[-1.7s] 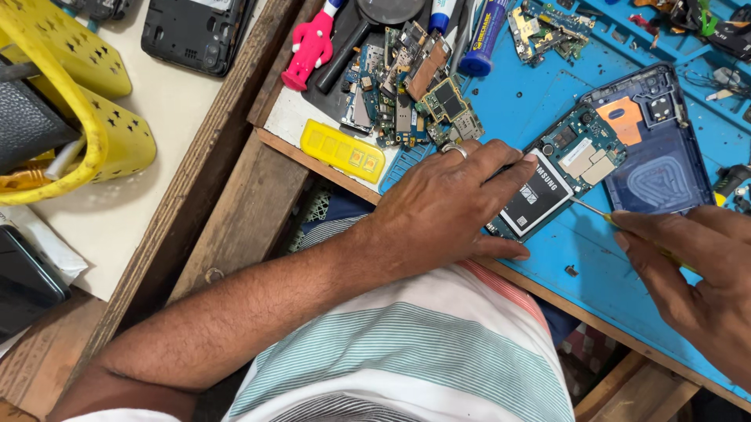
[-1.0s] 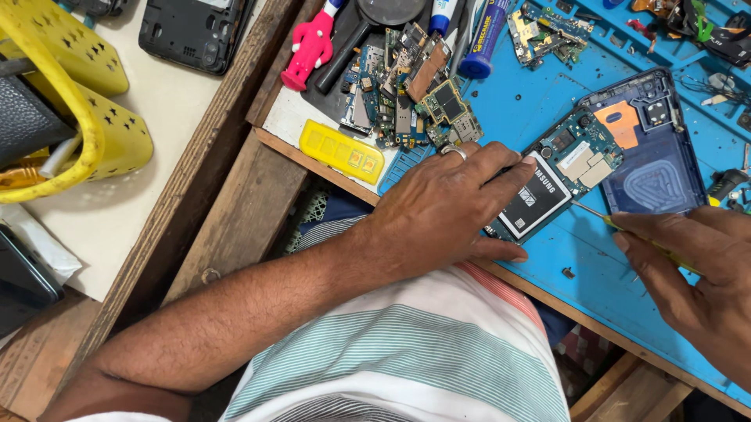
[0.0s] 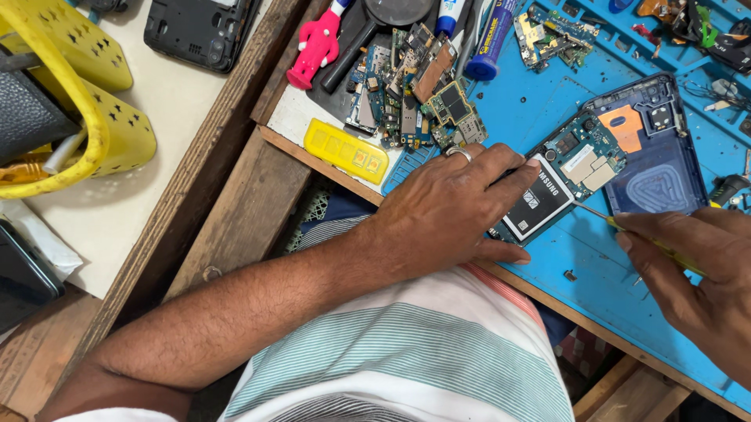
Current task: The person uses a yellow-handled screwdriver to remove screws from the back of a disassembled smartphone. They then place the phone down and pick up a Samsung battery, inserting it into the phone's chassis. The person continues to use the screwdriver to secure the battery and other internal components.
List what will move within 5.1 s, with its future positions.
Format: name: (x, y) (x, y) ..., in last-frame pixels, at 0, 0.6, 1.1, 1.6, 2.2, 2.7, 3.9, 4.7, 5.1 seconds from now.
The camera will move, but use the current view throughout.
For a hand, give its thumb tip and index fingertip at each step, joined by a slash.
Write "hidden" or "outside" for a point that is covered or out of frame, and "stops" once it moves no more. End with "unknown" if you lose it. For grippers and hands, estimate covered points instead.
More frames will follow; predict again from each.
opened Samsung phone with battery: (554, 183) (549, 186) (526, 186) (534, 178) (542, 183) (597, 184) (553, 211) (538, 172) (589, 209)
small translucent yellow screwdriver: (642, 238) (631, 165) (609, 247) (609, 256) (552, 294) (592, 265) (650, 217) stops
yellow and black precision screwdriver: (717, 203) (717, 203) (717, 203) (717, 203) (717, 203) (717, 203) (717, 203) outside outside
left hand: (518, 268)/(532, 166) (520, 267)/(531, 171) (510, 263)/(513, 172) (500, 266)/(518, 166) (524, 256)/(518, 135) (540, 219)/(569, 146) (519, 292)/(569, 205) (577, 293)/(624, 209) (585, 261)/(649, 190)
right hand: (628, 247)/(623, 228) (611, 193)/(607, 182) (595, 250)/(606, 232) (591, 248)/(608, 235) (544, 293)/(557, 275) (581, 281)/(596, 262) (656, 252)/(680, 242) outside/(741, 280) (740, 274)/(738, 269)

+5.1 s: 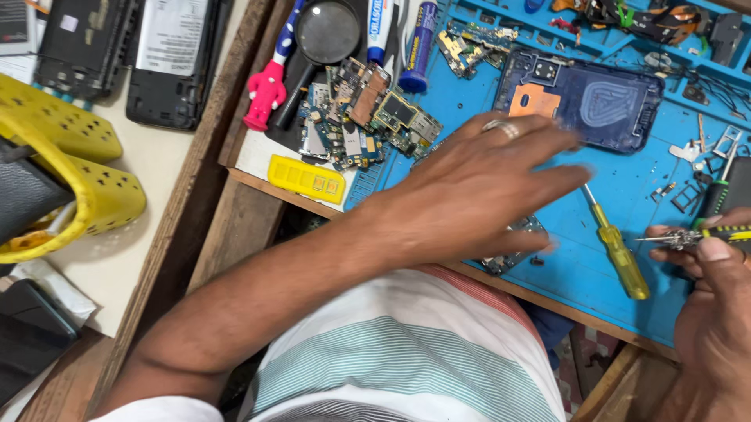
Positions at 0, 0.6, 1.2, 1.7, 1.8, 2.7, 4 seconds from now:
opened Samsung phone with battery: (507, 240) (507, 240) (507, 240) (507, 240) (507, 240) (500, 200) (499, 204)
yellow and black precision screwdriver: (730, 234) (688, 190) (654, 185) (662, 179) (679, 180) (646, 181) (633, 182)
left hand: (536, 251)/(581, 174) (519, 269)/(544, 195) (452, 154)/(484, 75) (487, 187)/(501, 87) (485, 185)/(510, 105) (502, 257)/(518, 188) (504, 261)/(517, 190)
right hand: (707, 240)/(707, 236) (623, 202)/(657, 194) (611, 206)/(617, 208) (606, 202)/(620, 201) (610, 205)/(633, 205) (590, 206)/(721, 174) (574, 201)/(682, 172)

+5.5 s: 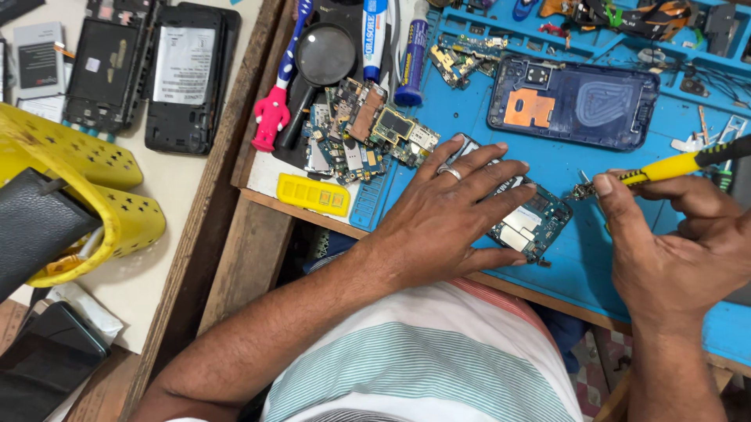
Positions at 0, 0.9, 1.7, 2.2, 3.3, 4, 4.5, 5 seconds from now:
opened Samsung phone with battery: (516, 206) (502, 212) (502, 180) (493, 175) (495, 175) (504, 175) stops
yellow and black precision screwdriver: (671, 168) (654, 188) (681, 199) (652, 196) (623, 213) (622, 198) (616, 197) (622, 198)
left hand: (523, 264)/(530, 191) (505, 291)/(522, 189) (501, 261)/(536, 204) (497, 262)/(531, 203) (500, 260)/(530, 201) (510, 261)/(536, 197) stops
right hand: (609, 184)/(635, 190) (606, 202)/(729, 166) (635, 218)/(746, 185) (606, 211)/(692, 182) (579, 219)/(693, 201) (568, 209)/(687, 176) (570, 213)/(684, 171) (574, 212)/(685, 179)

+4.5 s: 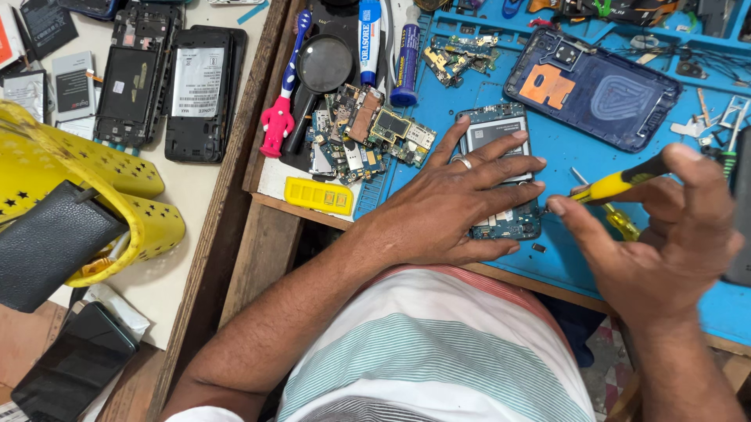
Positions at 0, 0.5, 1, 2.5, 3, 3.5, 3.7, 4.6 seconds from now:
opened Samsung phone with battery: (501, 171) (502, 173) (501, 175) (491, 149) (494, 148) (502, 147) stops
yellow and black precision screwdriver: (610, 186) (617, 187) (619, 190) (631, 172) (607, 190) (614, 177) stops
left hand: (514, 256)/(537, 192) (514, 256)/(538, 194) (514, 258)/(530, 179) (470, 219)/(491, 145) (505, 227)/(494, 148) (511, 229)/(498, 151) stops
right hand: (569, 205)/(672, 156) (572, 204)/(674, 164) (573, 206)/(687, 165) (591, 202)/(695, 159) (570, 205)/(664, 171) (576, 201)/(657, 184) (578, 194)/(631, 184) (567, 198)/(585, 192)

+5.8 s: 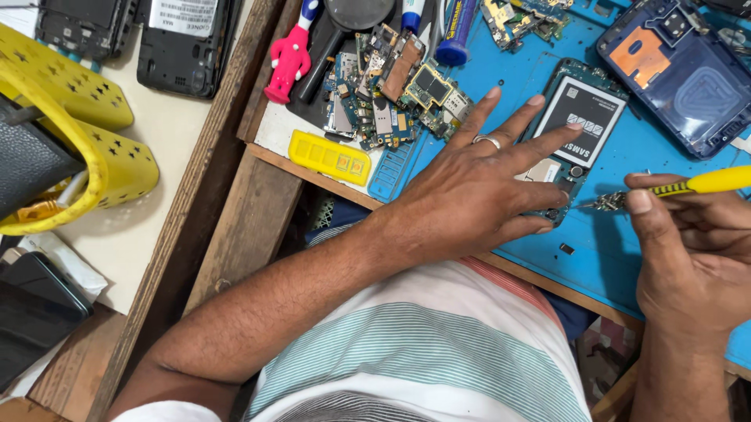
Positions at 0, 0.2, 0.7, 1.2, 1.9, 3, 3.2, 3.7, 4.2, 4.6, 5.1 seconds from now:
opened Samsung phone with battery: (568, 141) (568, 143) (563, 144) (560, 145) (561, 149) (558, 144) (561, 146) (548, 147) stops
yellow and black precision screwdriver: (716, 182) (707, 181) (677, 189) (662, 191) (662, 191) (675, 189) (669, 190) (652, 196) (647, 193) (655, 196) (664, 189)
left hand: (542, 237)/(555, 209) (544, 236)/(554, 210) (550, 239)/(553, 209) (547, 238)/(548, 209) (545, 237)/(576, 157) (541, 239)/(570, 146) (543, 239)/(581, 119) (500, 242)/(487, 189) (503, 242)/(503, 154) (505, 240)/(507, 153) (508, 237)/(509, 152)
right hand: (638, 193)/(645, 193) (628, 189)/(635, 186) (618, 206)/(716, 178) (614, 208)/(748, 177) (611, 206)/(736, 169) (607, 202)/(653, 202) (608, 208)/(640, 201) (594, 209)/(657, 203) (592, 208)/(622, 193) (602, 208)/(738, 168) (607, 203)/outside

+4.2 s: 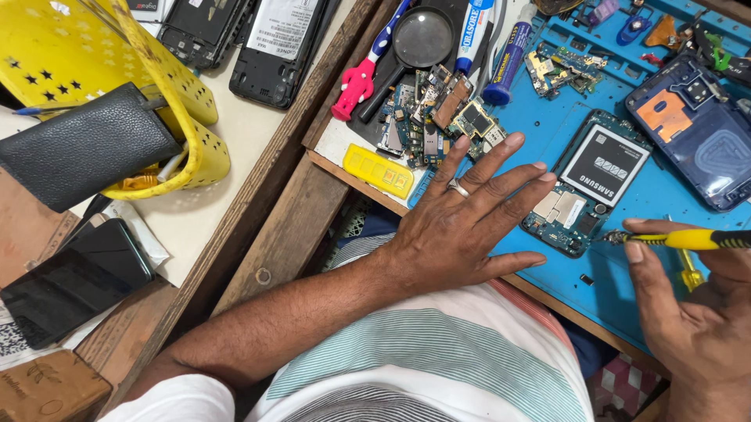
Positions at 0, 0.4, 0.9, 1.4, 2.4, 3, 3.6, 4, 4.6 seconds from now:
yellow and black precision screwdriver: (690, 239) (698, 241) (708, 235) (704, 233) (712, 238) (710, 237) outside (701, 239) (686, 240)
left hand: (538, 267)/(549, 182) (541, 265)/(552, 182) (544, 264)/(554, 181) (543, 263)/(554, 181) (546, 263)/(557, 182) (546, 263)/(556, 184) (547, 267)/(554, 221) (563, 281)/(546, 268) (555, 294)/(518, 258)
right hand: (631, 247)/(664, 236) (642, 248)/outside (647, 244)/outside (641, 244)/outside (654, 247)/outside (651, 244)/outside (671, 248)/(675, 245) (634, 256)/(647, 242) (630, 255)/(692, 235)

